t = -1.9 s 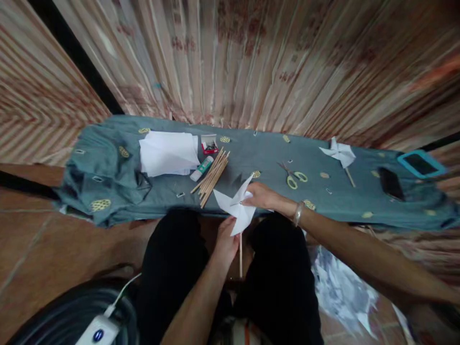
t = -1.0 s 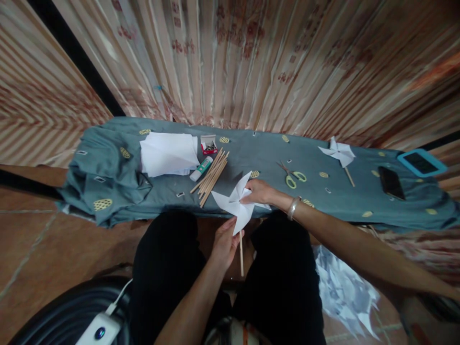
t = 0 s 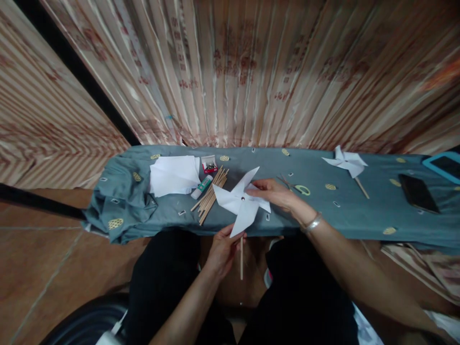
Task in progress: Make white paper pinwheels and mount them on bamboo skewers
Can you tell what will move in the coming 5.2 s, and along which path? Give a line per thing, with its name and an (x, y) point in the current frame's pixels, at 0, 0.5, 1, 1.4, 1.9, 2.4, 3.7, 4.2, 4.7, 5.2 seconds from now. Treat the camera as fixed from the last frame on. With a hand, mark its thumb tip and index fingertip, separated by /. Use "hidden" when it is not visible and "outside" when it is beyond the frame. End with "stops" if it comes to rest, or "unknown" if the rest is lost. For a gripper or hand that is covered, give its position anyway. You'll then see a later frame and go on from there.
white paper pinwheel on a bamboo skewer: (241, 201) (252, 154) (244, 151) (247, 148) (258, 157) (258, 156) stops
left hand: (249, 232)/(244, 224) (256, 182)/(249, 178) (248, 176)/(243, 173) (249, 178)/(246, 176) (254, 185)/(251, 183) stops
right hand: (244, 192)/(244, 194) (277, 171)/(271, 174) (241, 192)/(242, 199) (245, 186)/(243, 192) (284, 164)/(287, 157) (278, 167)/(279, 162) (259, 172)/(259, 184) (286, 166)/(283, 171) (279, 171)/(279, 168) (267, 175)/(267, 171)

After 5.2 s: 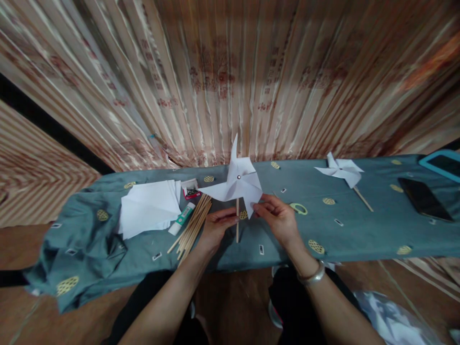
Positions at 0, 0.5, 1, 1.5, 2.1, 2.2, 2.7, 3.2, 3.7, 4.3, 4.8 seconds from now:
white paper pinwheel on a bamboo skewer: (239, 180) (240, 180) (242, 184) (240, 183) (236, 182) (236, 181) (237, 182) (238, 182) (242, 183) (245, 187) (245, 186)
left hand: (243, 219)/(240, 210) (243, 217)/(244, 214) (241, 225)/(240, 219) (239, 225)/(238, 216) (239, 220)/(236, 212) (239, 221)/(237, 211) (241, 221)/(240, 211) (241, 220)/(239, 211) (243, 220)/(242, 213) (240, 226)/(241, 219) (241, 225)/(240, 216)
right hand: (254, 206)/(255, 198) (237, 210)/(241, 220) (273, 189)/(276, 180) (266, 193)/(268, 184) (251, 205)/(252, 198) (250, 205)/(251, 199) (247, 208)/(247, 204) (253, 210)/(252, 203) (239, 215)/(239, 207) (277, 199)/(278, 185) (271, 200)/(272, 191)

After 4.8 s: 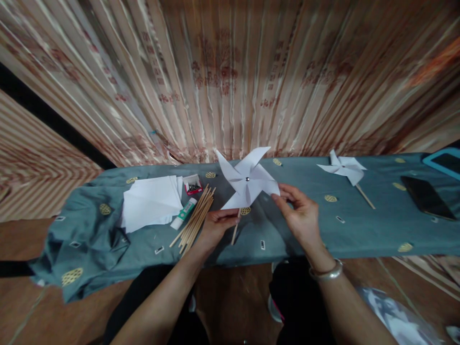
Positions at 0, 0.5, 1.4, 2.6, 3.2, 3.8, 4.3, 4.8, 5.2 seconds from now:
white paper pinwheel on a bamboo skewer: (247, 181) (243, 180) (244, 180) (242, 183) (238, 181) (240, 181) (229, 176) (218, 169) (219, 171)
left hand: (242, 220)/(242, 211) (241, 217)/(240, 209) (242, 218)/(240, 209) (239, 222)/(239, 212) (239, 219)/(236, 210) (241, 217)/(239, 209) (238, 215)/(235, 207) stops
right hand: (273, 196)/(274, 186) (252, 206)/(254, 200) (248, 206)/(250, 198) (268, 195)/(272, 185) (258, 200)/(260, 194) (240, 205)/(242, 202) (238, 210)/(240, 205) (229, 227)/(229, 226) (233, 226)/(231, 227)

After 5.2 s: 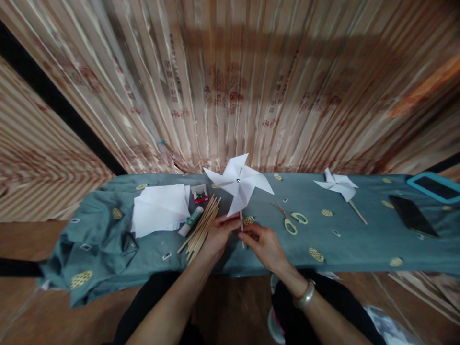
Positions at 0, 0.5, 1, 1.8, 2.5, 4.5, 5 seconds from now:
white paper pinwheel on a bamboo skewer: (238, 183) (276, 169) (323, 166) (340, 185) stops
square sheet of white paper: (160, 210) (160, 210) (160, 210) (160, 210) (160, 210) (156, 212) (150, 216)
left hand: (244, 222)/(242, 215) (240, 221)/(238, 214) (233, 220)/(232, 214) (211, 214)/(209, 210) (166, 206)/(165, 204) unknown
right hand: (240, 234)/(238, 235) (269, 217)/(267, 221) (328, 204)/(330, 206) (348, 205)/(353, 214) (221, 220)/(217, 221) (167, 216)/(171, 221) (169, 211)/(177, 221)

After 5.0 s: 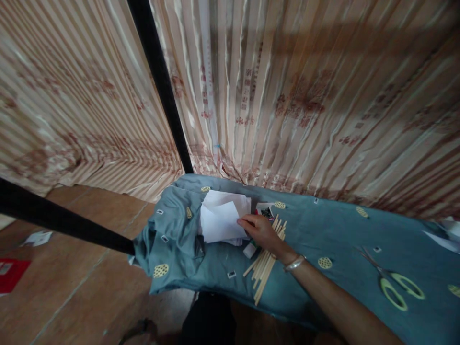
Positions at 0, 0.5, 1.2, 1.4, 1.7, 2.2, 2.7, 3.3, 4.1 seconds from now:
square sheet of white paper: (221, 222) (276, 202) (325, 270) (326, 268) (327, 272) (318, 267) (316, 265) stops
right hand: (238, 221)/(243, 234) (310, 218)/(303, 216) (366, 314)/(348, 308) (368, 308)/(355, 295) (357, 284)/(344, 272) (343, 268)/(335, 256) (339, 263)/(333, 250) (338, 259)/(332, 247) (338, 258)/(331, 247)

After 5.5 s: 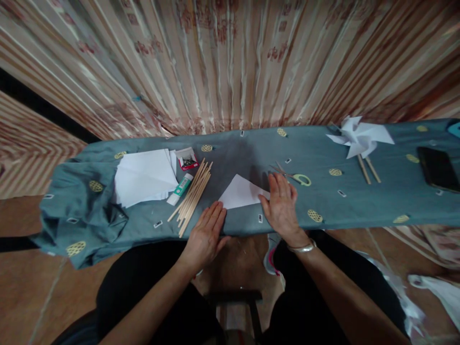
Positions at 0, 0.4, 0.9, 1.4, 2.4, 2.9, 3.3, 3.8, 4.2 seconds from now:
square sheet of white paper: (241, 194) (242, 193) (241, 194) (245, 178) (251, 197) (249, 204) (244, 206) (238, 202) (242, 199)
left hand: (227, 236)/(227, 210) (223, 232)/(227, 210) (225, 233)/(226, 210) (229, 205)/(220, 178) (229, 206)/(244, 206) (233, 223)/(241, 219) (222, 218)/(230, 213) (226, 219)/(227, 219) (228, 215)/(233, 199)
right hand: (259, 195)/(266, 176) (278, 195)/(276, 181) (269, 196)/(266, 187) (274, 190)/(271, 181) (265, 194)/(265, 187) (268, 198)/(274, 182) (270, 211)/(253, 198) (256, 214)/(254, 216) (257, 204)/(254, 202)

